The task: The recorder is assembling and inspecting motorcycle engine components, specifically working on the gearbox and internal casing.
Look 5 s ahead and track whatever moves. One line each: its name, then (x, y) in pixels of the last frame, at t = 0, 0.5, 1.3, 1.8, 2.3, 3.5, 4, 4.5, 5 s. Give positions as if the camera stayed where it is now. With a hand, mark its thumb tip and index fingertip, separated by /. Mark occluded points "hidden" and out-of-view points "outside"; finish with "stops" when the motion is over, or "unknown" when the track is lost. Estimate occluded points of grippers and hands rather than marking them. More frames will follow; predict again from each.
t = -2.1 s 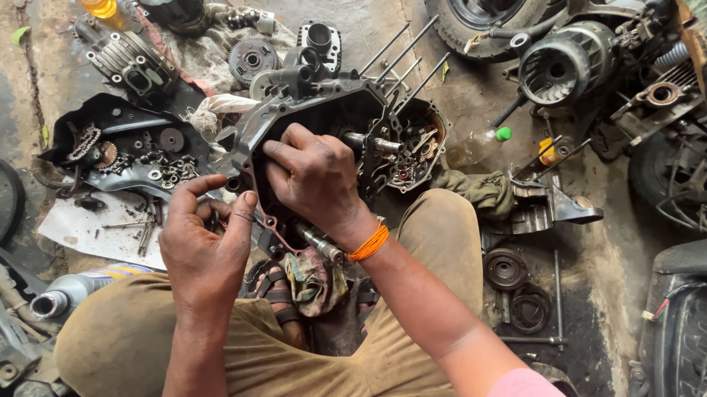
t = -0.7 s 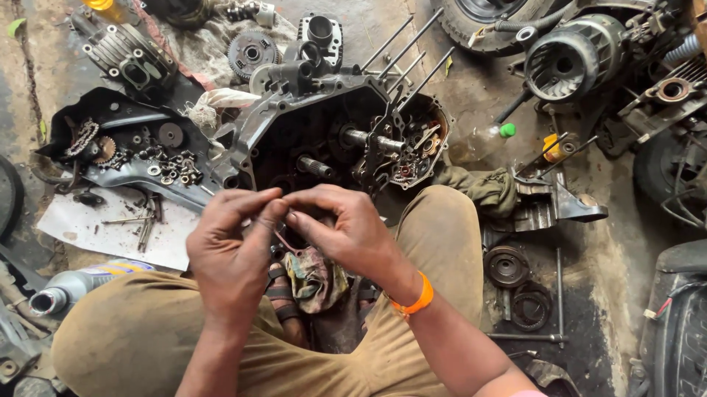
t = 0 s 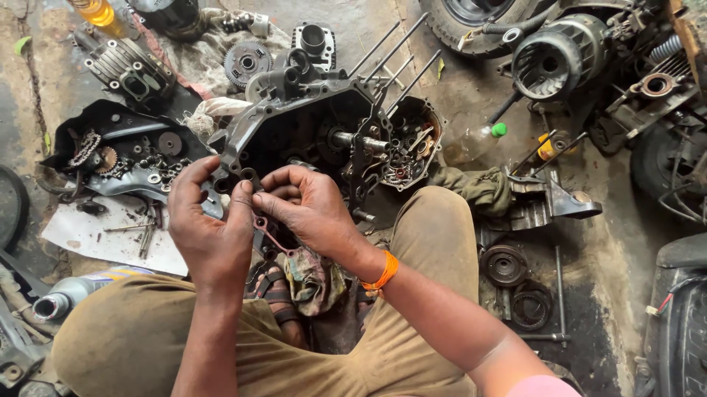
grey engine crankcase with shafts and studs: (309, 160) (309, 160) (309, 160) (309, 160) (306, 166) (319, 157) (314, 165) (325, 184) (326, 189)
small flat metal stopper lever: (252, 180) (262, 177) (268, 158) (257, 155) hidden hidden hidden hidden hidden
left hand: (242, 184)/(216, 164) (247, 179)/(222, 160) (249, 173)/(221, 138) (252, 170)/(224, 137) (248, 165)/(221, 133) (247, 157)/(235, 125) (232, 147)/(226, 123) (256, 138)/(258, 106) (252, 155)/(252, 124)
right hand: (261, 198)/(261, 185) (284, 186)/(279, 171) (272, 161)/(277, 151) (264, 158)/(269, 149) (255, 163)/(258, 155) (402, 94)/(382, 90) (407, 116)/(398, 118) (429, 183)/(413, 176) (431, 178)/(418, 177)

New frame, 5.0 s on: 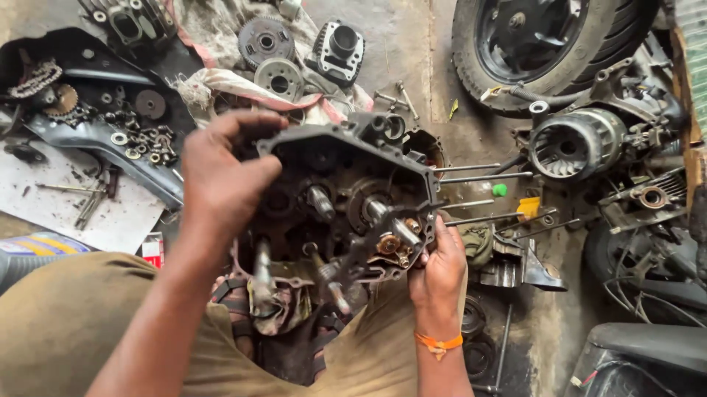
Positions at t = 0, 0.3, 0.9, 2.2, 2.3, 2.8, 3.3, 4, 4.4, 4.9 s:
grey engine crankcase with shafts and studs: (334, 205) (342, 209) (345, 205) (341, 211) (345, 210) (326, 191) stops
left hand: (273, 161)/(281, 123) (277, 164)/(283, 123) (276, 127)/(279, 112) (245, 115)/(253, 154) (244, 110)/(249, 152) (39, 75)/(47, 132) unknown
right hand: (441, 219)/(430, 215) (430, 217)/(420, 202) (450, 208)/(433, 190) (461, 191)/(440, 187) (461, 192)/(438, 187) (534, 230)/(535, 224) (554, 166)/(550, 158) (424, 96)/(429, 95) (445, 79)/(446, 83) (431, 94)/(431, 96)

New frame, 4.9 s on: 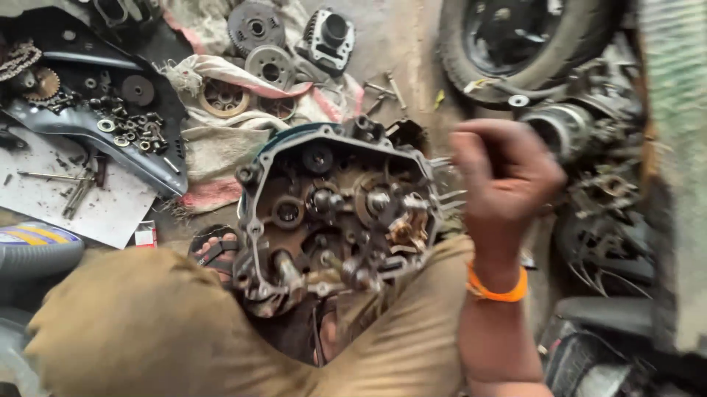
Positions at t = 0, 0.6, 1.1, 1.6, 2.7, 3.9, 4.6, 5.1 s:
small flat metal stopper lever: hidden hidden (383, 130) (404, 137) (396, 141) (367, 148) (351, 153) (347, 161)
left hand: (93, 314)/(88, 314) (21, 289)/(10, 272) (262, 162)/(260, 133) (290, 175)/(292, 164) (291, 137)/(290, 119) (309, 154)/(306, 147) (318, 171)/(321, 147) (316, 161)/(323, 143)
right hand: (458, 134)/(458, 136) (288, 179)/(324, 174) (373, 148)/(376, 155) (390, 151)/(384, 145) (386, 157)/(380, 151) (379, 159)/(378, 146) (370, 167)/(376, 153) (367, 169)/(364, 148)

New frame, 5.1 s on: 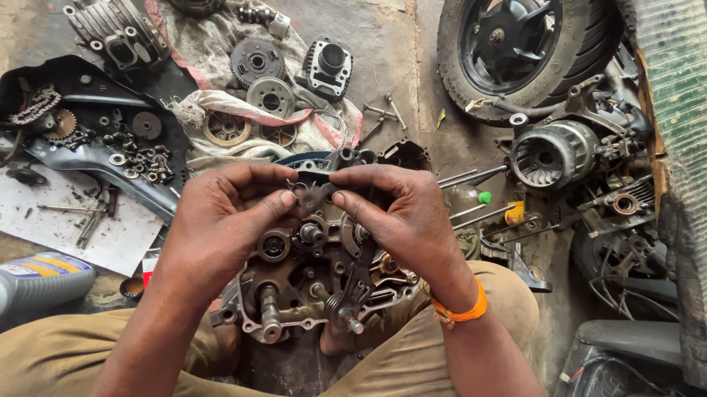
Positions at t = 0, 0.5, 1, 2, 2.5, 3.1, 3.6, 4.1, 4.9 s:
small flat metal stopper lever: (318, 195) (320, 205) (318, 187) (285, 194) (280, 199) (287, 202) (308, 219) (299, 194) (292, 201)
small wire torsion spring: (297, 190) (307, 202) hidden hidden hidden hidden hidden hidden hidden
left hand: (289, 197)/(297, 177) (300, 197)/(315, 189) (260, 183)/(263, 167) (267, 203)/(262, 213) (261, 203)/(257, 210) (263, 207)/(262, 206) (291, 215)/(287, 206) (279, 194)/(279, 197) (284, 215)/(282, 226)
right hand: (338, 201)/(335, 180) (335, 206)/(334, 184) (340, 196)/(345, 179) (333, 192)/(336, 178) (337, 191)/(339, 182) (338, 188)/(340, 179) (356, 163)/(343, 165) (311, 198)/(300, 181) (301, 195)/(289, 182)

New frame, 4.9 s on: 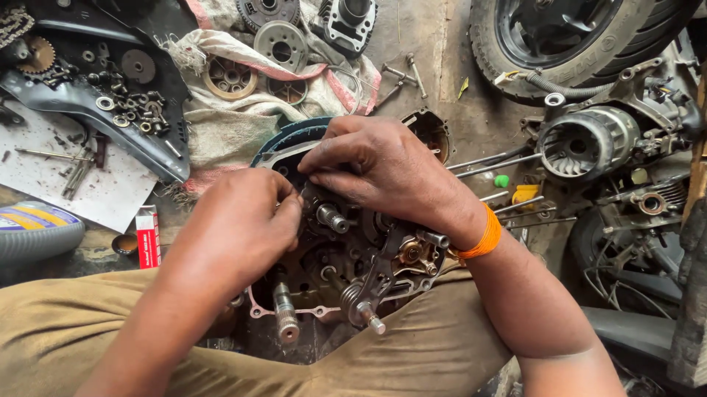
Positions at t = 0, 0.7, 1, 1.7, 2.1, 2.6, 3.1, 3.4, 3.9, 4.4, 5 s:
small flat metal stopper lever: (306, 185) (307, 183) (300, 176) (299, 186) (298, 188) (296, 185) (291, 193) (290, 183) (283, 188) (289, 184) (291, 183)
left hand: (295, 200)/(290, 209) (284, 198)/(269, 220) (284, 188)/(269, 209) (286, 195)/(275, 207) (310, 208)/(280, 205) (300, 201)/(278, 206) (274, 194)/(256, 205) (261, 189)/(250, 192) (263, 189)/(253, 192) (276, 180)/(265, 183) (264, 168)/(275, 163)
right hand: (319, 182)/(306, 164) (320, 168)/(317, 154) (319, 169)/(314, 153) (321, 198)/(296, 163) (314, 197)/(298, 161) (322, 191)/(298, 160) (319, 194)/(300, 161) (321, 195)/(301, 162) (318, 197)/(296, 168) (315, 198)/(307, 175) (315, 200)/(309, 176)

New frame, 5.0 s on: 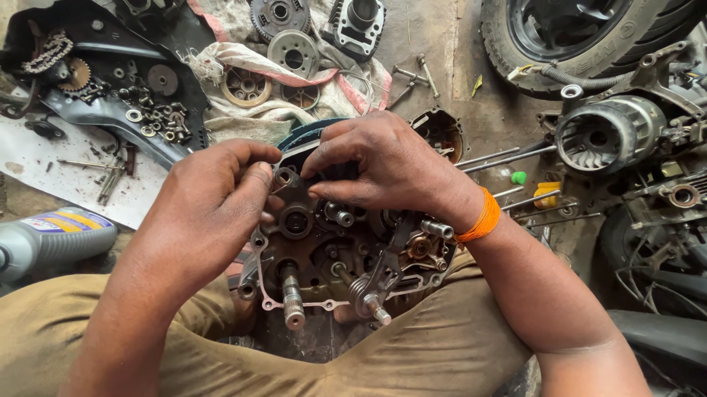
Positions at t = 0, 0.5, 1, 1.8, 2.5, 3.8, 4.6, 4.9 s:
small flat metal stopper lever: (294, 180) (298, 170) (297, 172) (301, 186) (298, 178) (324, 127) (326, 118) (325, 117)
small wire torsion spring: (272, 172) (266, 174) (272, 174) (293, 183) (289, 176) (286, 171) (301, 164) (307, 164)
left hand: (267, 165)/(280, 161) (262, 175)/(281, 160) (263, 168)/(277, 155) (282, 188)/(303, 180) (295, 194)/(309, 171) (280, 176)/(286, 162) (290, 174)/(298, 151) (290, 168)/(295, 155)
right hand: (318, 195)/(310, 172) (319, 190)/(317, 169) (319, 191)/(316, 169) (323, 194)/(311, 173) (319, 195)/(311, 172) (345, 151)/(344, 134) (342, 142)/(343, 131) (342, 139)/(345, 127)

